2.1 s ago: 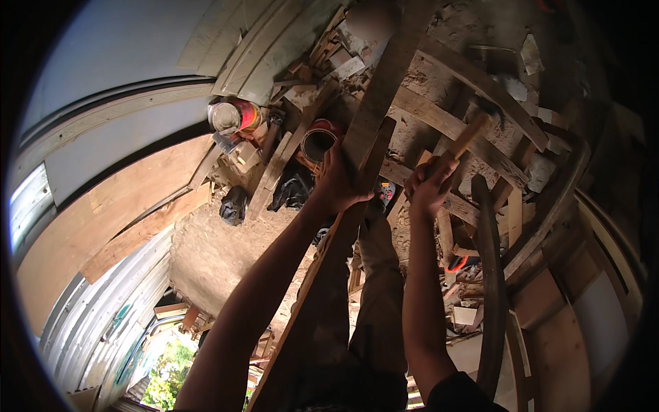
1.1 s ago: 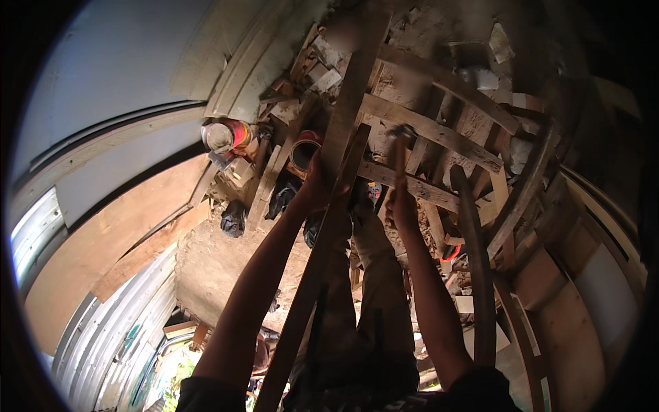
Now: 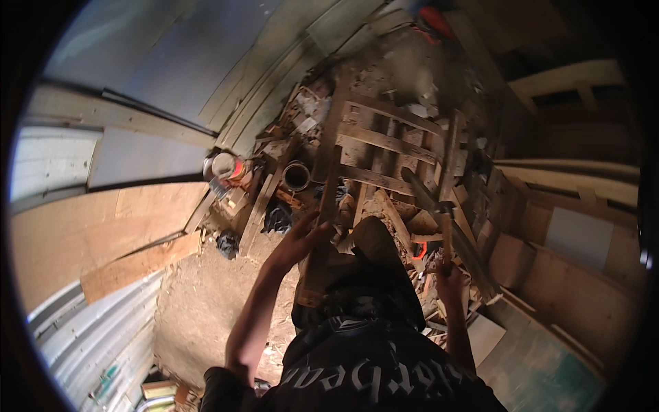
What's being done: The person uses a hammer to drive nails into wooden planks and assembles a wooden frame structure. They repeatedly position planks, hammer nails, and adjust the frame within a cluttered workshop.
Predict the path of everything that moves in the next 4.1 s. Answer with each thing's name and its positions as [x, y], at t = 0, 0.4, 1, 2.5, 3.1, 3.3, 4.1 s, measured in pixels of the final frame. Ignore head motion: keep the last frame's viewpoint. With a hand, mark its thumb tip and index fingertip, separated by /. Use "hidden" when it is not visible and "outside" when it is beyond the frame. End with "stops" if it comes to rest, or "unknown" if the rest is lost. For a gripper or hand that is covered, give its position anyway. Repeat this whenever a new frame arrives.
claw hammer with wooden handle: [447, 237] [518, 266] [515, 270] [458, 317] [370, 342] [362, 344] [350, 335]
left hand: [328, 228]/[323, 212] [331, 257]/[325, 248] [270, 227]/[287, 216] [303, 279]/[279, 263] [305, 298]/[292, 275] [295, 314]/[292, 298] [293, 307]/[291, 296]
right hand: [437, 262]/[443, 270] [504, 275]/[506, 277] [496, 278]/[497, 276] [439, 322]/[440, 320] [364, 343]/[354, 348] [353, 345]/[345, 351] [342, 337]/[339, 342]

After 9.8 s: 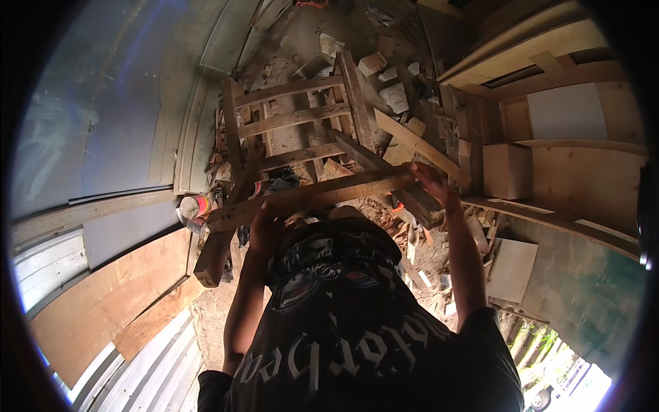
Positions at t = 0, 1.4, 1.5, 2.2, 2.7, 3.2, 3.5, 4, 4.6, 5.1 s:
straight wooden plank: [313, 195] [295, 192] [293, 192] [302, 182] [310, 179] [299, 159] [294, 150] [288, 138] [291, 144] [304, 181]
left hand: [264, 205]/[280, 199] [271, 279]/[271, 270] [267, 285]/[265, 276] [214, 217]/[220, 203] [212, 224]/[218, 208] [222, 227]/[215, 210] [222, 237]/[209, 226] [264, 225]/[269, 218] [289, 206]/[295, 205] [306, 225]/[310, 225]
right hand: [413, 169]/[409, 168] [371, 192]/[357, 172] [371, 192]/[357, 172] [371, 185]/[371, 169] [389, 162]/[386, 156] [434, 169]/[426, 165] [361, 221]/[363, 226] [320, 188]/[323, 192] [293, 167]/[301, 157] [319, 211]/[326, 207]

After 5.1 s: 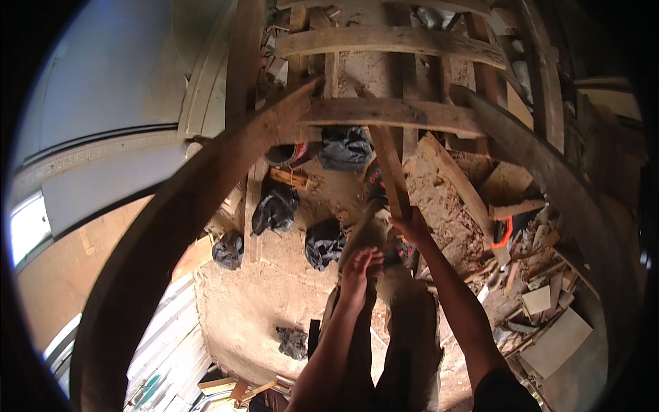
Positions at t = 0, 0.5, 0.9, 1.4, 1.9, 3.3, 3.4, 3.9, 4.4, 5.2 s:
straight wooden plank: [389, 170] [370, 342] [327, 331] [301, 299] [299, 297] hidden hidden hidden hidden hidden
left hand: [366, 251]/[373, 249] [344, 279]/[349, 284] [328, 315]/[335, 316] [290, 323]/[298, 316] [294, 332]/[296, 322] outside/[527, 333] [572, 406]/[533, 284] [551, 312]/[506, 243] [242, 257]/[300, 209] [280, 294]/[349, 232]
right hand: [392, 218]/[404, 211] [362, 328]/[355, 328] [354, 313]/[364, 318] [330, 247]/[328, 238] [328, 240]/[328, 232] unknown

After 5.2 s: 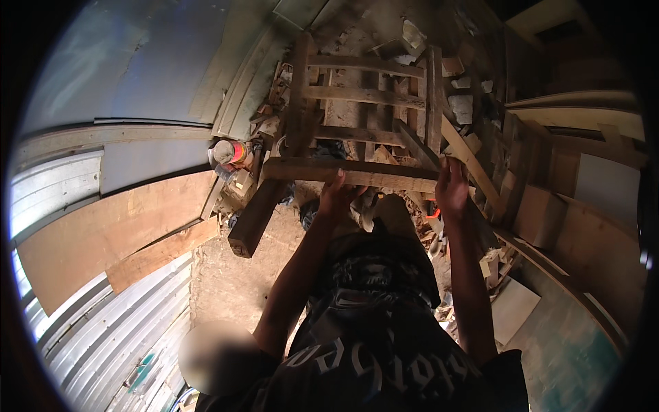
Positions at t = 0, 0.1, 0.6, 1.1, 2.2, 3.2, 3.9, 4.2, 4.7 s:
straight wooden plank: [360, 174] [365, 174] [369, 164] [368, 151] hidden [373, 130] [374, 133] [378, 152] [372, 153]
metal nail: hidden hidden hidden [417, 173] hidden hidden [408, 195] [425, 169] [430, 168]
left hand: [338, 172]/[347, 168] [340, 172]/[348, 168] [337, 161]/[337, 155] [312, 170]/[331, 145] [325, 160]/[330, 127] [317, 152]/[321, 122] [319, 152]/[325, 122] [325, 155]/[331, 122] [325, 160]/[322, 120]
right hand: [442, 167]/[442, 163] [433, 189]/[432, 184] [408, 211]/[406, 208] [414, 181]/[415, 176] [419, 256]/[421, 253] [420, 244]/[416, 244] [408, 198]/[407, 196] [424, 172]/[423, 169] [429, 170]/[427, 167]

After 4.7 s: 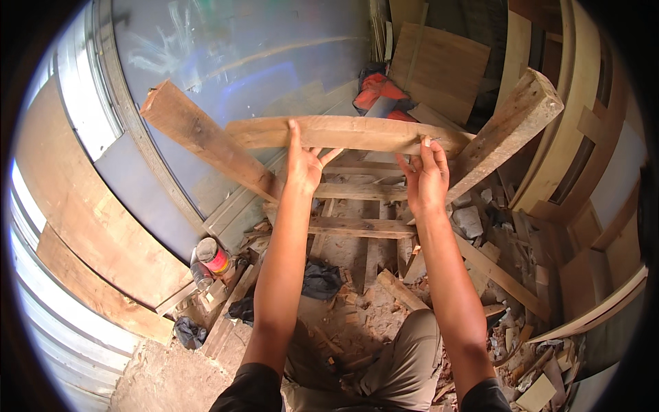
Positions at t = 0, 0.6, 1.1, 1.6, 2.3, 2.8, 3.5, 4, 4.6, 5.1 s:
straight wooden plank: [350, 133] [353, 131] [353, 130] [340, 131] [355, 129] [335, 130] [349, 133] [353, 129] [343, 133] hidden
metal nail: [426, 139] [422, 136] [418, 154] [352, 105] [238, 115] [277, 108] [230, 120] [232, 123] hidden hidden
left hand: [291, 122]/[301, 126] [295, 120]/[299, 126] [295, 120]/[298, 124] [292, 121]/[301, 125] [298, 126]/[308, 123] [265, 144]/[304, 129] [261, 149]/[306, 126] [262, 148]/[306, 126] [259, 146]/[302, 127] [255, 131]/[306, 112]
right hand: [426, 141]/[424, 144] [426, 138]/[425, 143] [422, 152]/[420, 157] [349, 106]/[349, 103] [238, 117]/[233, 120] [271, 104]/[278, 106] [234, 124]/[234, 124] [238, 121]/[236, 122] [266, 116]/[266, 116] unknown

